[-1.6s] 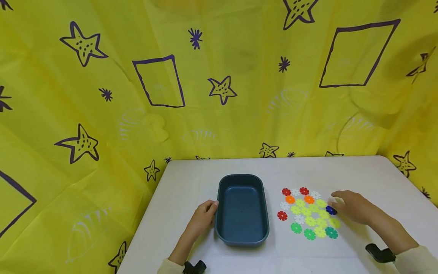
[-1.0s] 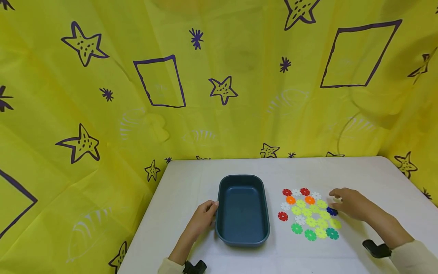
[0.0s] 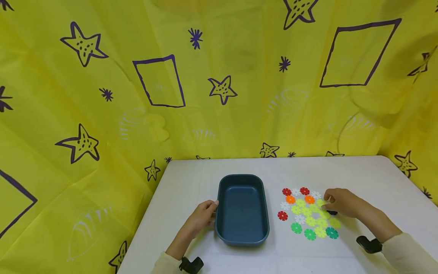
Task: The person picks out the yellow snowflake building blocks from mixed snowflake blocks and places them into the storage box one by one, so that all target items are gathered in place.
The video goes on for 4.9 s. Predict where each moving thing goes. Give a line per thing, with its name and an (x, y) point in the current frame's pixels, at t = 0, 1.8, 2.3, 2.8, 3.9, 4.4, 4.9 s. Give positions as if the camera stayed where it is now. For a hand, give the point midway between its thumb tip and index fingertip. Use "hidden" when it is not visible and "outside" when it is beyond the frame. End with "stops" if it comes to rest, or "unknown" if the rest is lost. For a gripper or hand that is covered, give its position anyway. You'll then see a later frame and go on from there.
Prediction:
yellow snowflake block: (321, 203) (322, 203) hidden hidden (273, 181) (251, 190) (238, 208)

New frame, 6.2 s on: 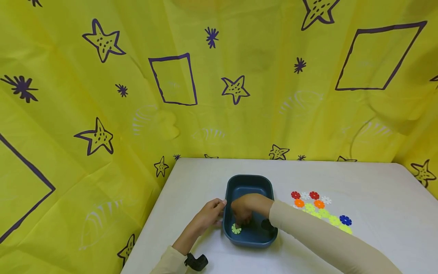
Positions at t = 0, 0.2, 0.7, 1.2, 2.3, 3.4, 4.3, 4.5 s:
right hand: (243, 228) (243, 229) (242, 230) (241, 229) (285, 192) (317, 205) stops

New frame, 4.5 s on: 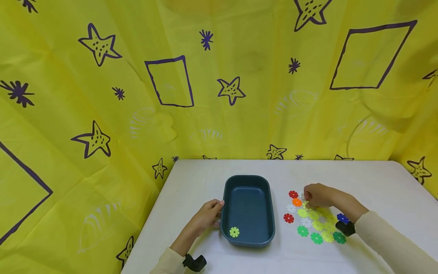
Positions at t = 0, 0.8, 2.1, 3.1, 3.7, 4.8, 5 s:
yellow snowflake block: (307, 205) (308, 205) (273, 186) (248, 201) (242, 210) (234, 221) (234, 221)
right hand: (311, 204) (315, 204) (279, 187) (254, 200) (247, 210) (240, 220) (240, 220)

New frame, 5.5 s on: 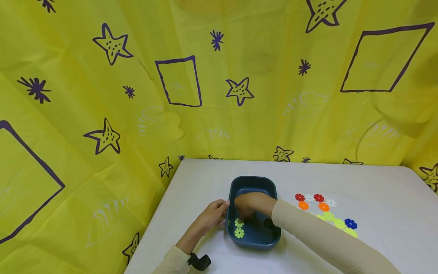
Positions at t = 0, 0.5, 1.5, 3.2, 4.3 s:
right hand: (245, 222) (254, 205) (316, 205) (313, 213) (317, 212)

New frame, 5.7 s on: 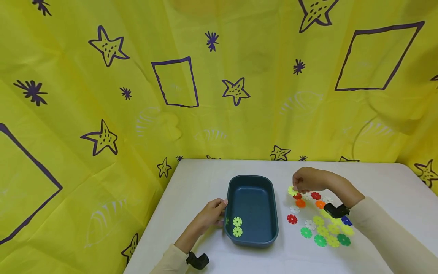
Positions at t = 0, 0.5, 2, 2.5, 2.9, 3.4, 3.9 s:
yellow snowflake block: (293, 190) (276, 186) (242, 199) (239, 204) (238, 208) (238, 210) (237, 212)
right hand: (299, 192) (282, 188) (248, 199) (244, 203) (243, 207) stops

